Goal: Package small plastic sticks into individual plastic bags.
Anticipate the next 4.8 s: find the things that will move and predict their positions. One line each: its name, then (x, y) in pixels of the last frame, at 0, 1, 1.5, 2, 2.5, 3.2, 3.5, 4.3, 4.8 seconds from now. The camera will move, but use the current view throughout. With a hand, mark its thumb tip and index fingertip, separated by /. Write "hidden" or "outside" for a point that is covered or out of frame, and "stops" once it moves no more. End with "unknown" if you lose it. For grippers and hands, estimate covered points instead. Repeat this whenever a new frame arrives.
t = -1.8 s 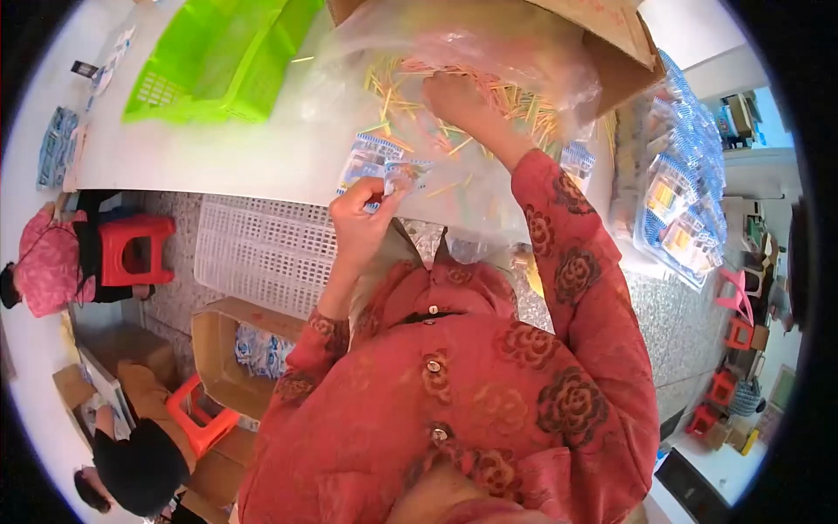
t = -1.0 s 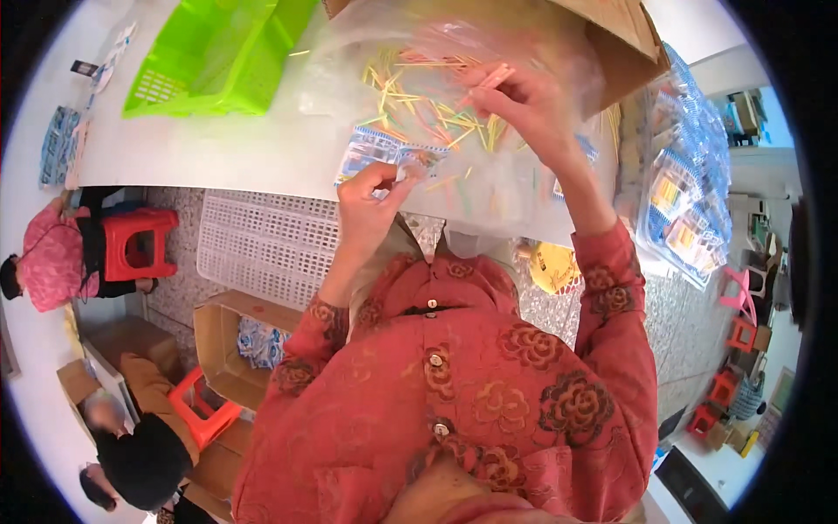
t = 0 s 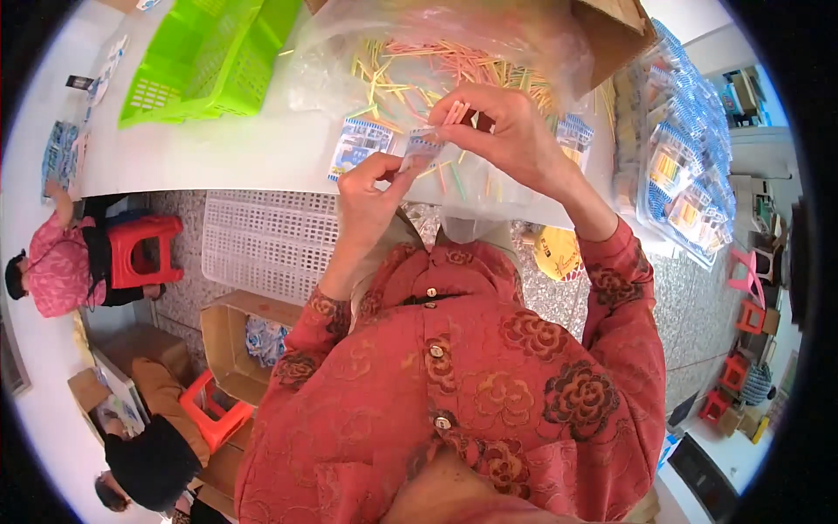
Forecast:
small blue-and-white plastic bag: (423, 149) (449, 137) (449, 126) (493, 140) (594, 161) (573, 151) stops
small blue-and-white plastic bag: (360, 148) (360, 148) (360, 148) (360, 148) (360, 148) (356, 155) (349, 140) (438, 176) (428, 180)
bunch of pink plastic sticks: (453, 118) (457, 128) (441, 140) (475, 155) (566, 165) (569, 160) stops
left hand: (413, 170)/(402, 169) (426, 158)/(417, 152) (432, 153)/(431, 144) (440, 154)/(439, 156) (384, 157)/(383, 149) (339, 148)/(327, 149) (336, 144)/(333, 149) (425, 190)/(417, 186) (422, 187)/(409, 190)
right hand: (444, 132)/(438, 123) (466, 108)/(464, 104) (467, 103)/(447, 89) (472, 150)/(465, 140) (562, 162)/(558, 152) (590, 157)/(600, 139) (567, 148)/(570, 129) (441, 169)/(441, 154) (454, 186)/(448, 162)

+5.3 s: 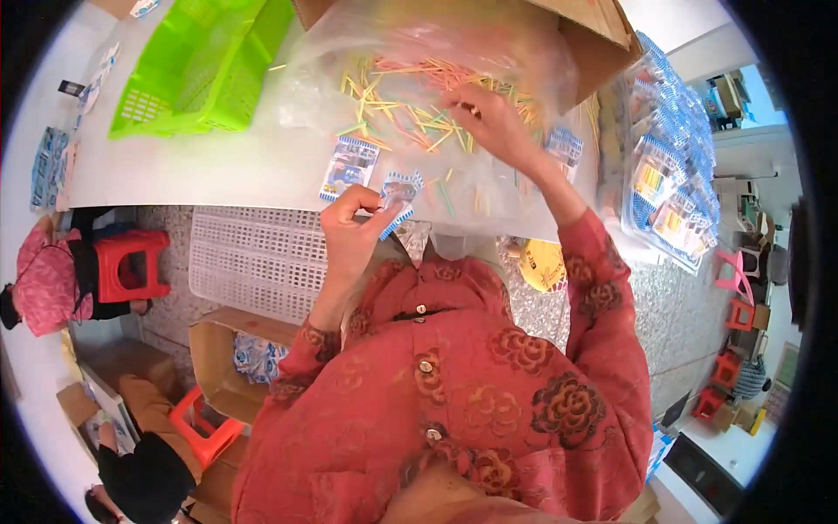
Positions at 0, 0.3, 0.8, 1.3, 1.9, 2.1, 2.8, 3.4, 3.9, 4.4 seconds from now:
small blue-and-white plastic bag: (398, 199) (380, 202) (377, 202) (378, 206) (389, 202) (378, 207) (391, 208) (409, 176) (415, 149) (369, 155)
bunch of pink and yellow plastic sticks: hidden hidden hidden hidden hidden hidden (443, 67) (452, 91) (455, 94) (456, 85)
left hand: (393, 207)/(379, 212) (379, 207)/(364, 215) (375, 210)/(362, 215) (375, 214)/(363, 219) (385, 210)/(373, 217) (375, 215)/(362, 222) (386, 215)/(374, 222) (401, 185)/(388, 185) (411, 158)/(404, 156) (365, 162)/(357, 166)
right hand: (455, 110)/(446, 102) (418, 40)/(409, 31) (404, 56)/(391, 48) (388, 54)/(391, 46) (412, 64)/(402, 52) (378, 79)/(374, 72) (430, 68)/(430, 67) (438, 97)/(437, 102) (439, 105)/(436, 109) (442, 85)/(438, 92)

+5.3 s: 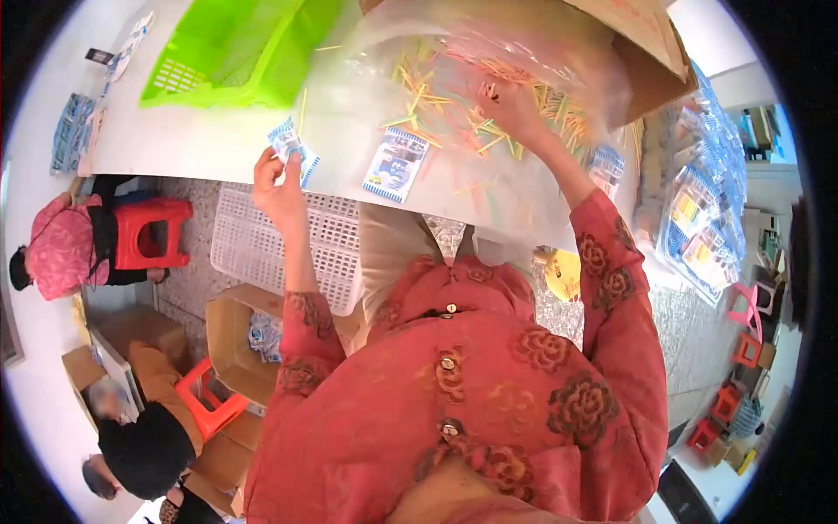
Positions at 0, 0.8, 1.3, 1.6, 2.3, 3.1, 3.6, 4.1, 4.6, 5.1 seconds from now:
small blue-and-white plastic bag: (293, 152) (463, 155) (477, 157) (470, 161) (491, 137) (449, 152) (420, 157) (431, 157) (444, 162) (470, 165)
bunch of pink and yellow plastic sticks: (491, 90) (540, 113) (523, 122) (517, 127) (503, 124) (453, 162) (425, 166) (436, 166) (447, 173) hidden
bunch of yellow plastic sticks: hidden hidden hidden hidden hidden hidden hidden hidden (501, 77) (529, 107)
left hand: (296, 156)/(290, 166) (453, 163)/(442, 161) (459, 168)/(452, 163) (462, 168)/(455, 162) (485, 147)/(483, 138) (445, 161)/(446, 153) (416, 167)/(419, 156) (427, 168)/(429, 158) (436, 172)/(437, 167) (464, 177)/(460, 172)
right hand: (479, 95)/(483, 89) (533, 110)/(526, 111) (509, 125)/(505, 121) (505, 132)/(504, 126) (509, 87)/(490, 87) (486, 108)/(468, 92) (503, 70)/(508, 63) (495, 76)/(488, 70) (499, 74)/(496, 68) (523, 112)/(514, 109)

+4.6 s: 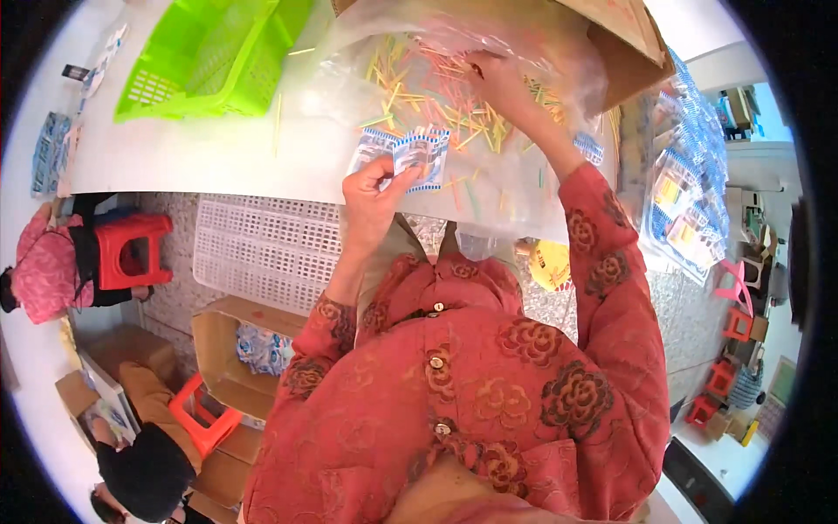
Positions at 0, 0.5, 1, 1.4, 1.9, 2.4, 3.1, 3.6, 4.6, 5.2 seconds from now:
small blue-and-white plastic bag: (420, 160) (469, 167) (479, 173) (471, 175) (472, 179) (473, 184) (474, 185) (476, 189) (487, 182) (484, 168)
bunch of pink and yellow plastic sticks: (424, 170) hidden hidden hidden (458, 181) (460, 183) (462, 184) (463, 187) (466, 181) (461, 170)
bunch of yellow plastic sticks: (474, 71) (504, 98) (504, 108) (510, 146) (521, 142) (513, 160) (504, 163) (502, 167) (468, 170) (463, 170)
left hand: (413, 170)/(414, 165) (441, 173)/(437, 169) (445, 176)/(439, 171) (443, 174)/(440, 174) (443, 177)/(440, 178) (445, 182)/(445, 178) (446, 182)/(449, 173) (447, 185)/(451, 175) (452, 181)/(455, 172) (445, 164)/(447, 154)
right hand: (471, 68)/(468, 62) (498, 104)/(489, 102) (493, 118)/(489, 114) (492, 138)/(489, 126) (499, 145)/(497, 131) (499, 150)/(497, 140) (502, 163)/(499, 156) (507, 170)/(504, 164) (486, 141)/(475, 116) (476, 151)/(467, 139)

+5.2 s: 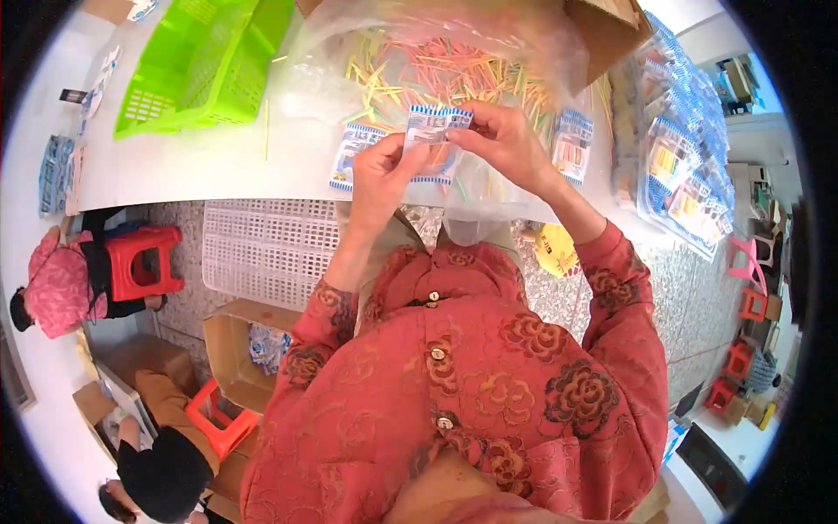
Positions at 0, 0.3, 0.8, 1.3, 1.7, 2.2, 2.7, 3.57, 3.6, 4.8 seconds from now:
small blue-and-white plastic bag: (435, 143) (443, 144) (480, 159) (573, 152) (573, 151) (571, 151) stops
small blue-and-white plastic bag: (354, 156) (354, 156) (354, 156) (354, 156) (354, 156) (355, 156) (337, 149) (385, 162) (386, 160) (428, 174)
small blue-and-white plastic bag: hidden hidden hidden hidden hidden hidden (364, 162) (356, 142) (357, 140) (356, 157)
bunch of pink and yellow plastic sticks: (437, 155) (435, 155) (504, 156) (551, 159) (570, 158) stops
left hand: (423, 150)/(426, 141) (414, 145)/(416, 140) (428, 167)/(426, 157) (405, 161)/(404, 155) (341, 155)/(322, 145) (339, 155)/(327, 157) (321, 150)/(319, 153) (351, 145)/(358, 154) (350, 144)/(357, 152) (425, 182)/(415, 190)
right hand: (454, 134)/(444, 124) (463, 130)/(457, 124) (465, 158)/(455, 146) (549, 155)/(548, 153) (574, 158)/(586, 142) (590, 151)/(595, 135) (529, 136)/(522, 123) (397, 153)/(399, 152) (400, 153)/(402, 153) (441, 163)/(443, 159)

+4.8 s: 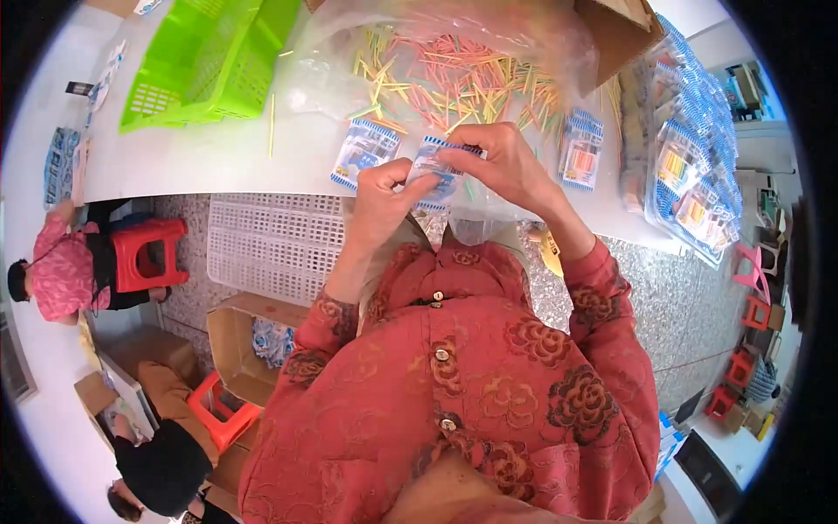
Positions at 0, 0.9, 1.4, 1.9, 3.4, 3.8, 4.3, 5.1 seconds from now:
small blue-and-white plastic bag: (435, 172) (422, 165) (428, 176) (405, 172) (406, 175) (406, 174) (415, 172) (447, 142)
left hand: (431, 180)/(421, 188) (429, 180)/(418, 180) (427, 183)/(418, 182) (413, 189)/(405, 188) (414, 190)/(408, 187) (413, 190)/(406, 190) (416, 188)/(411, 187) (443, 158)/(434, 156)
right hand: (448, 161)/(450, 157) (452, 174)/(441, 141) (443, 189)/(438, 171) (469, 120)/(452, 101) (488, 117)/(471, 109) (495, 95)/(486, 87) (473, 100)/(476, 97) (483, 108)/(478, 98)

